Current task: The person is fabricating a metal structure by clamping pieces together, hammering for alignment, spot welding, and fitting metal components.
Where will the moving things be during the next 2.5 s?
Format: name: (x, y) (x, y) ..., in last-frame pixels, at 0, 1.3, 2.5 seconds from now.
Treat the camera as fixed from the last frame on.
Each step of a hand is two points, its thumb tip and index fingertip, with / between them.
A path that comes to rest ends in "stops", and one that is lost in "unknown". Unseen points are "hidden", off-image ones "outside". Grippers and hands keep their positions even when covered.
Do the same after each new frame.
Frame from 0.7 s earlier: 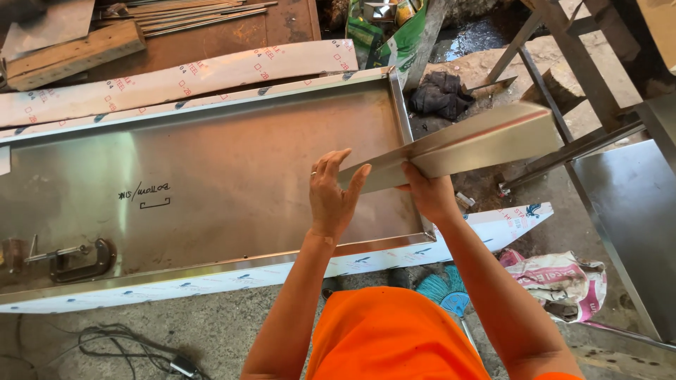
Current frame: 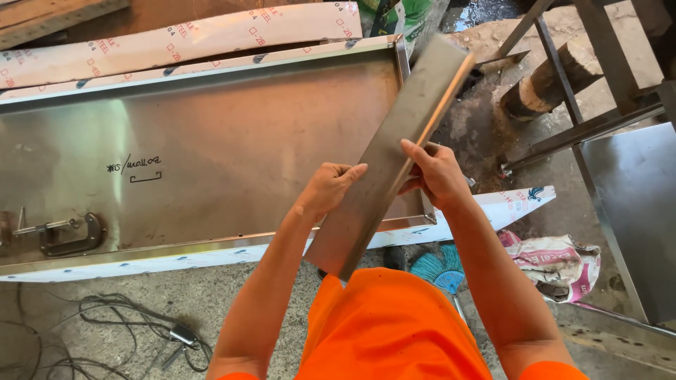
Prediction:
bent stainless steel channel piece: (391, 158) (378, 183) (409, 157)
left hand: (362, 164)/(366, 180) (356, 173)/(368, 179) (413, 196)/(407, 193)
right hand: (407, 143)/(399, 149) (401, 149)/(383, 163) (447, 185)/(451, 179)

